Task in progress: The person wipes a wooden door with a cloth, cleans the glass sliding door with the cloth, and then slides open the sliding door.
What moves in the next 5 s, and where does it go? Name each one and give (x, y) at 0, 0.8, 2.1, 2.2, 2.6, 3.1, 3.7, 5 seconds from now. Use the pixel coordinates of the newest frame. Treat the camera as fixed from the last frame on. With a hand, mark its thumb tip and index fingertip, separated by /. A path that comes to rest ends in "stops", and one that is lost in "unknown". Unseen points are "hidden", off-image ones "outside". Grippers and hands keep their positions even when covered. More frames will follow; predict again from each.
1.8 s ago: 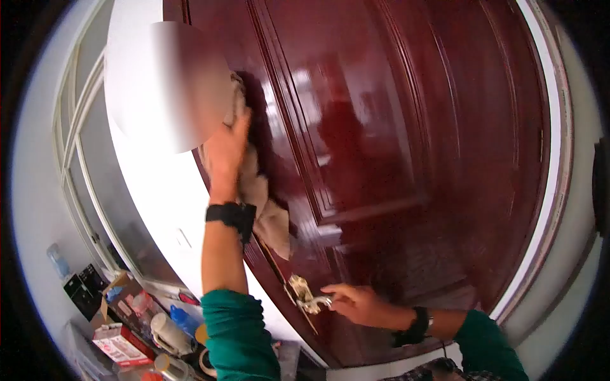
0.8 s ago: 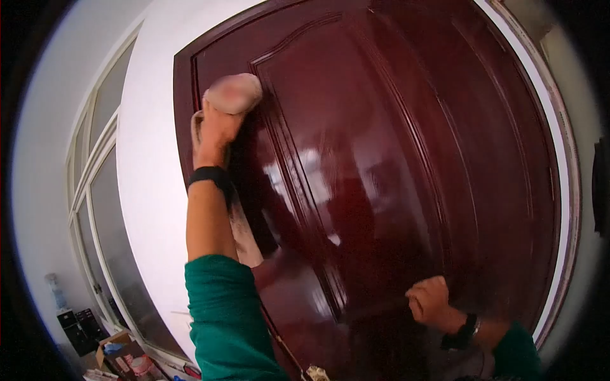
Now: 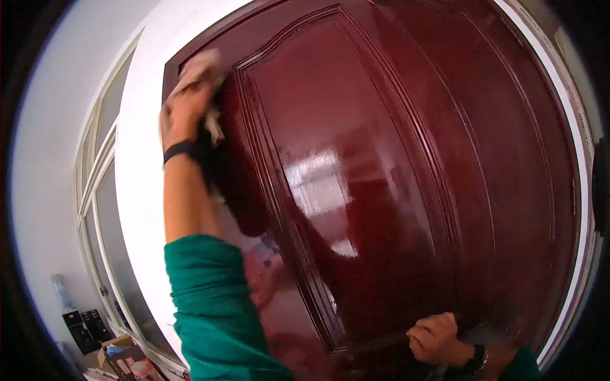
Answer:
beige cleaning cloth: (198, 81) outside hidden hidden hidden hidden hidden hidden
left hand: (211, 73)/(204, 63) outside unknown
right hand: (413, 336)/(412, 334) (429, 331)/(424, 329) unknown

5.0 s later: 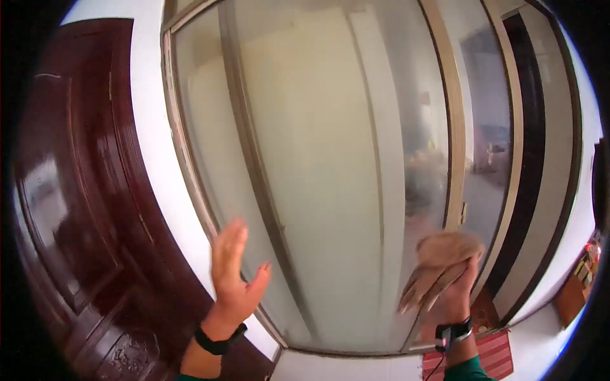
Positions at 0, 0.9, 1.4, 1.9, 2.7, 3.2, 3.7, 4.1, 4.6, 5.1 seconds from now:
beige cleaning cloth: (440, 267) (322, 36) hidden hidden (181, 117) (238, 177) (258, 124) (297, 249) (251, 197) (267, 295)
left hand: (256, 262)/(235, 225) (253, 191)/(246, 178) unknown
right hand: (475, 247)/(458, 236) (305, 39)/(314, 27) unknown

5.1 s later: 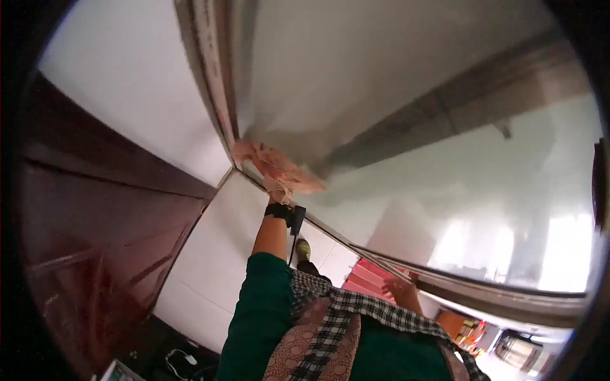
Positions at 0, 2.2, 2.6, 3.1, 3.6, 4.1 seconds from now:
beige cleaning cloth: (276, 167) (272, 187) (289, 178) (318, 211) (376, 203) (489, 290)
left hand: (269, 159)/(287, 156) (277, 181)/(280, 176) (290, 190)/(295, 184) (330, 204)/(326, 196) (393, 182)/(399, 182) (503, 270)/(503, 284)
right hand: (391, 281)/(386, 281) (352, 303)/(350, 303) (349, 289)/(346, 290) (340, 293)/(336, 294) (335, 297)/(335, 292) (381, 308)/(382, 303)

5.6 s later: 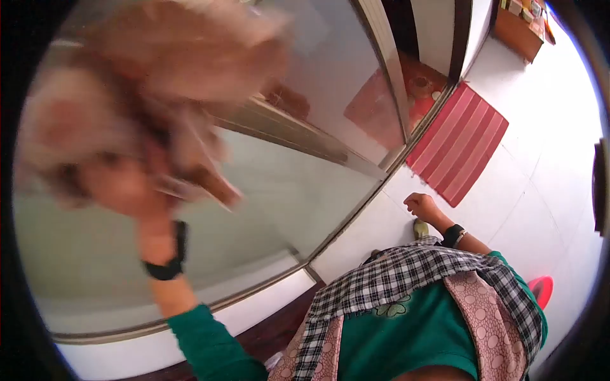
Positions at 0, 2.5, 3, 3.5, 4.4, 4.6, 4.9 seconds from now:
beige cleaning cloth: (157, 95) hidden hidden (364, 172) (398, 185) (427, 148) (426, 89)
metal-framed sliding glass door: (276, 124) (276, 124) (276, 124) (276, 124) (191, 126) (194, 114) (202, 108)

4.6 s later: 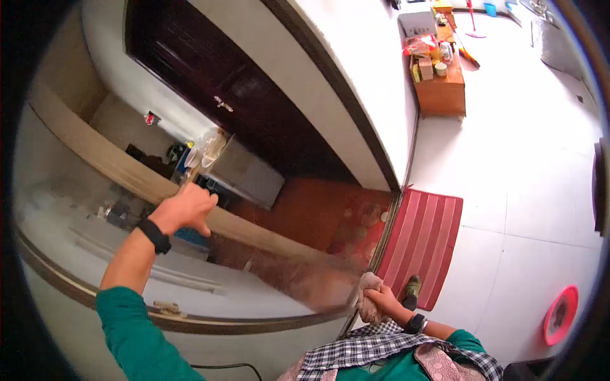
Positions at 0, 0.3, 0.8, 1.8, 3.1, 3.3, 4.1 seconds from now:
beige cleaning cloth: (369, 296) (358, 250) (383, 214) (401, 143) (295, 50) (181, 87) hidden
metal-framed sliding glass door: (176, 281) (183, 279) (163, 203) (199, 151) (199, 165) stops
left hand: (205, 233)/(202, 205) (222, 193)/(218, 166) (267, 107)/(265, 93) (313, 59)/(306, 50) (149, 270)/(120, 269) (150, 293)/(117, 306) (152, 294)/(115, 310)
right hand: (365, 290)/(365, 289) (352, 243)/(351, 243) (375, 205)/(373, 209) (392, 135)/(389, 139) (286, 56)/(282, 50) (171, 131)/(159, 116) (68, 178)/(58, 178)

